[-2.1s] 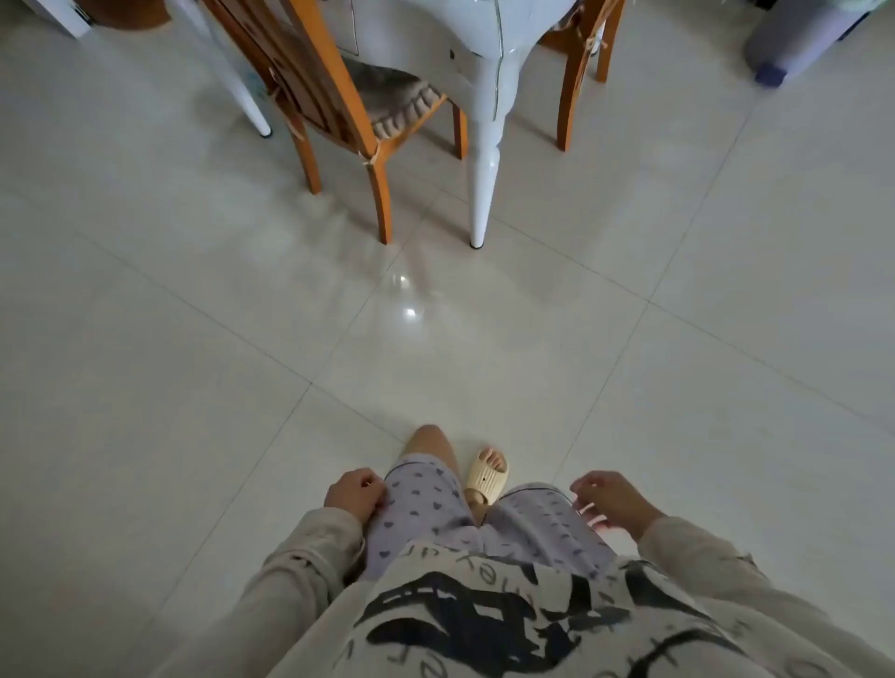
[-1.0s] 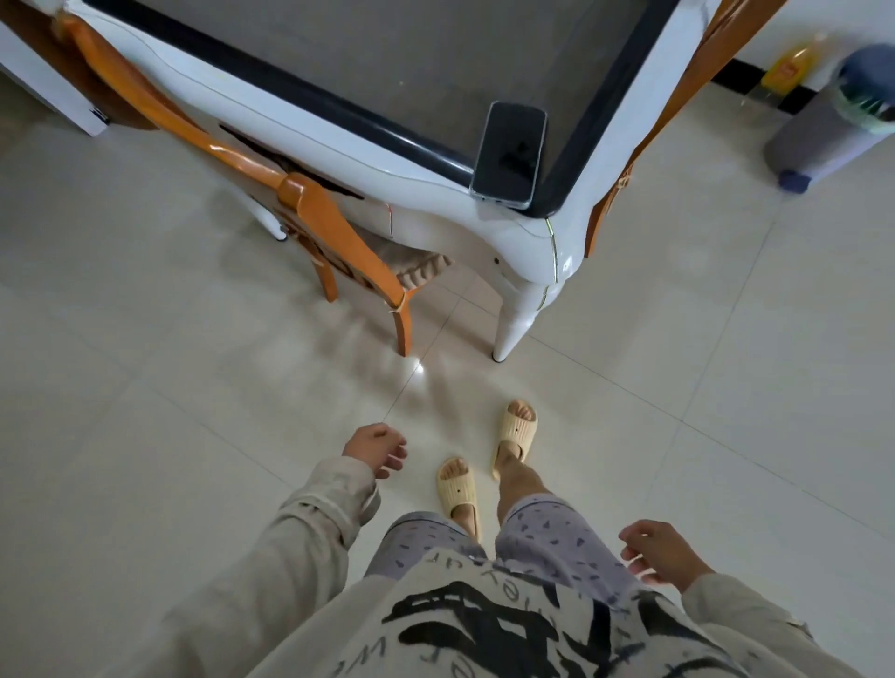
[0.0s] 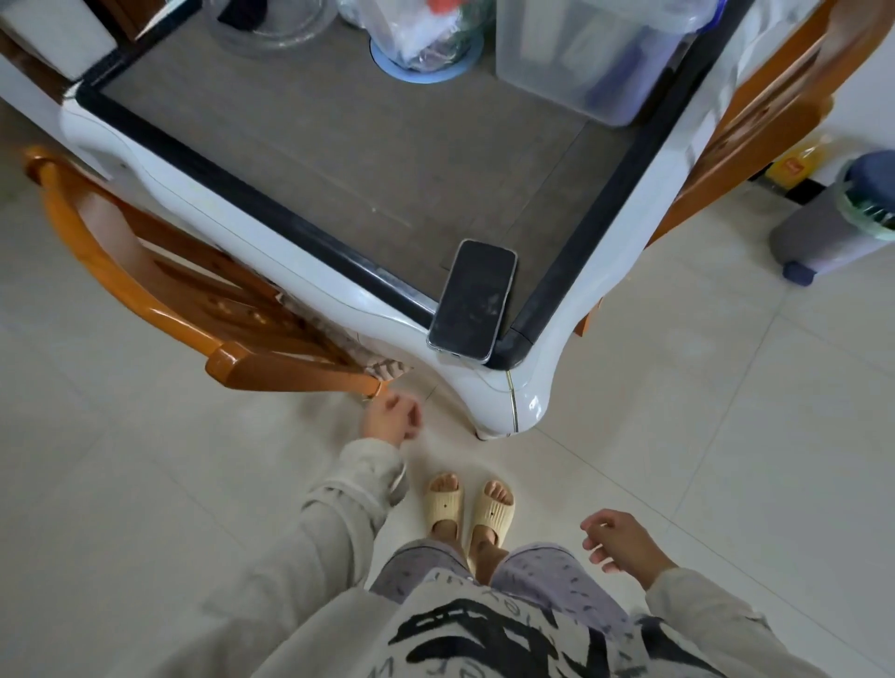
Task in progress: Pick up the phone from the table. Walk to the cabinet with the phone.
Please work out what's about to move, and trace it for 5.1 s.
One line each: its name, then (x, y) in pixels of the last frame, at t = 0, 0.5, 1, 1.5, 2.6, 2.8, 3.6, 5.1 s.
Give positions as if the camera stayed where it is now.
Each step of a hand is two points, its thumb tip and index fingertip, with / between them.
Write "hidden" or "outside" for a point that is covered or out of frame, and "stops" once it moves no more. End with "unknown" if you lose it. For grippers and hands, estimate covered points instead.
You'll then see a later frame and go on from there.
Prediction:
black smartphone: (473, 299) (480, 296) (489, 295) (376, 470) (674, 581) (731, 605) outside outside
left hand: (408, 406)/(417, 411) (488, 292)/(428, 276) (492, 302)/(460, 283) (383, 474)/(377, 447) (671, 585)/(670, 555) (731, 611)/(728, 581) outside outside
right hand: (594, 529)/(582, 533) (614, 538)/(604, 544) (620, 527)/(607, 531) (606, 542)/(594, 547) outside outside outside outside

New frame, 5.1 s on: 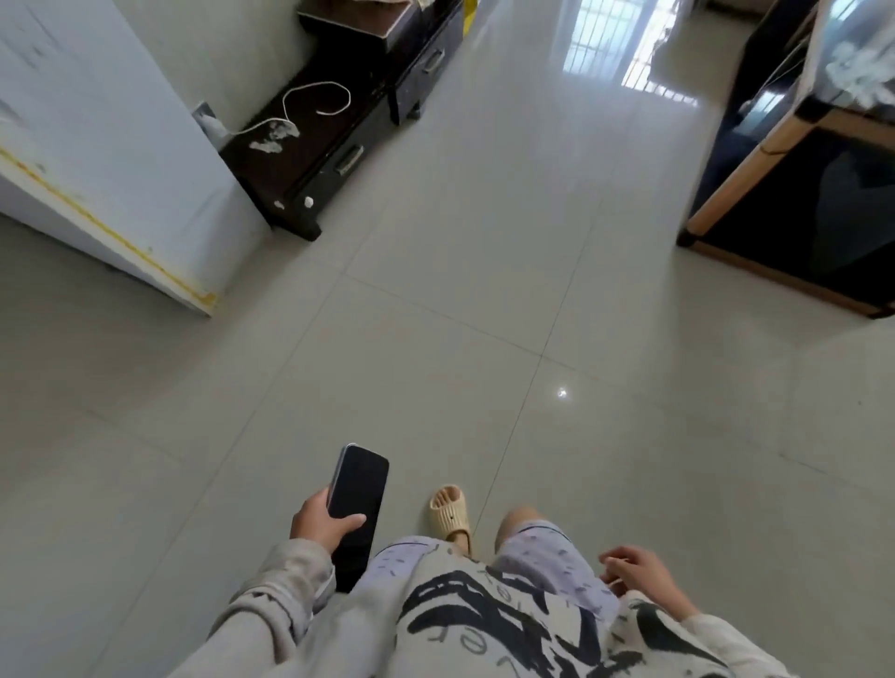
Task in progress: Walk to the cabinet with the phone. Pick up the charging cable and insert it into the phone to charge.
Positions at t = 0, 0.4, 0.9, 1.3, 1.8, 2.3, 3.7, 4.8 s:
black smartphone: (355, 517) (407, 335) (423, 290) (386, 198) (345, 98) (348, 110) (299, 128) (274, 91)
white charging cable: (291, 92) (291, 92) (291, 92) (291, 92) (291, 92) (291, 92) (291, 92) (259, 24)
left hand: (360, 517)/(347, 500) (414, 334)/(397, 328) (430, 282)/(411, 288) (391, 190)/(375, 200) (349, 90)/(334, 102) (353, 100)/(341, 120) (298, 120)/(297, 135) (269, 94)/(280, 83)
right hand: (614, 570)/(605, 574) (619, 383)/(611, 392) (561, 193)/(556, 187) (537, 142)/(533, 153) (503, 78)/(500, 79) outside (338, 81)/(333, 78) (288, 48)/(284, 40)

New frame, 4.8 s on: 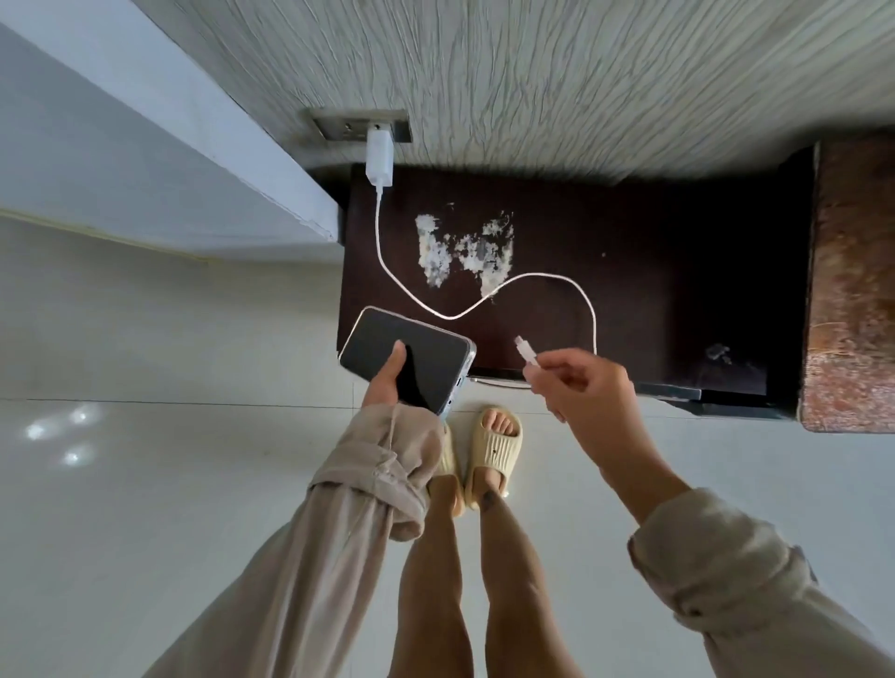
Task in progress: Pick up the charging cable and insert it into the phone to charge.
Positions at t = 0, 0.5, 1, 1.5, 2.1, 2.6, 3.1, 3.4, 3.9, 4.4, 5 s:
black smartphone: (407, 359) (423, 354) (423, 338) (430, 301) (480, 294) (472, 303) (467, 305) (464, 308) (465, 310) (478, 305) (501, 331)
white charging cable: (538, 274) (536, 325) (546, 325) (558, 333) (549, 383) (541, 367) (535, 367) (533, 369) (534, 372) (542, 360) (541, 344)
left hand: (404, 340)/(436, 363) (418, 332)/(453, 353) (423, 324)/(437, 339) (444, 304)/(433, 294) (422, 266)/(483, 266) (410, 267)/(473, 277) (403, 271)/(465, 282) (401, 275)/(461, 285) (404, 276)/(461, 290) (422, 273)/(474, 288) (472, 310)/(492, 328)
right hand: (523, 365)/(525, 368) (499, 372)/(503, 401) (504, 381)/(509, 409) (486, 404)/(485, 431) (494, 432)/(480, 449) (467, 447)/(458, 464) (462, 446)/(453, 461) (461, 450)/(457, 458) (462, 451)/(463, 461) (473, 437)/(473, 441) (505, 406)/(500, 408)

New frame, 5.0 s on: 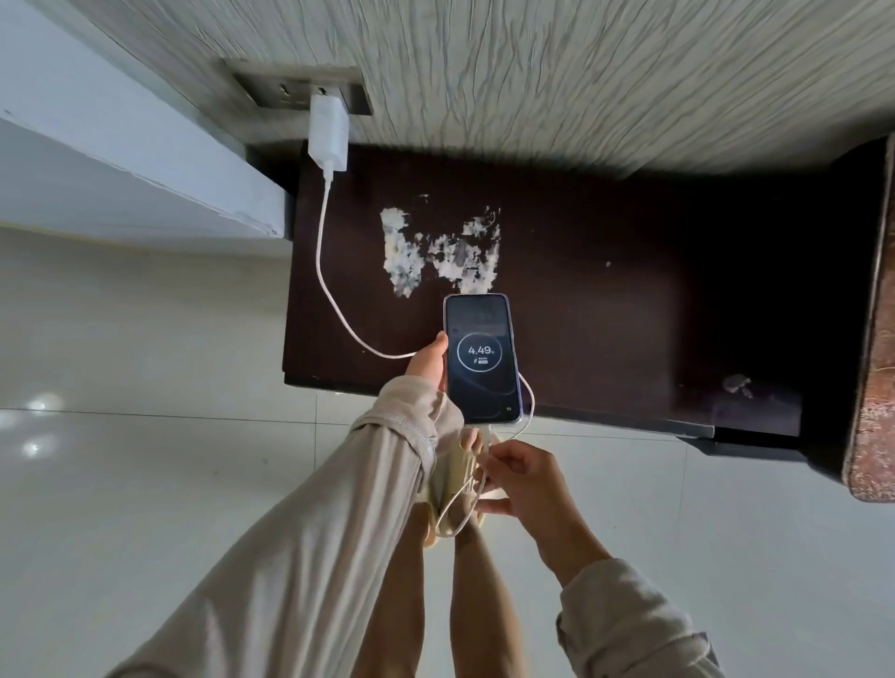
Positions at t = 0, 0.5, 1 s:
black smartphone: (481, 358) (475, 354) (475, 333)
left hand: (446, 330)/(471, 353) (438, 334)/(449, 360) (432, 372)/(446, 355)
right hand: (482, 459)/(475, 465) (468, 451)/(462, 457) (470, 423)/(458, 427)

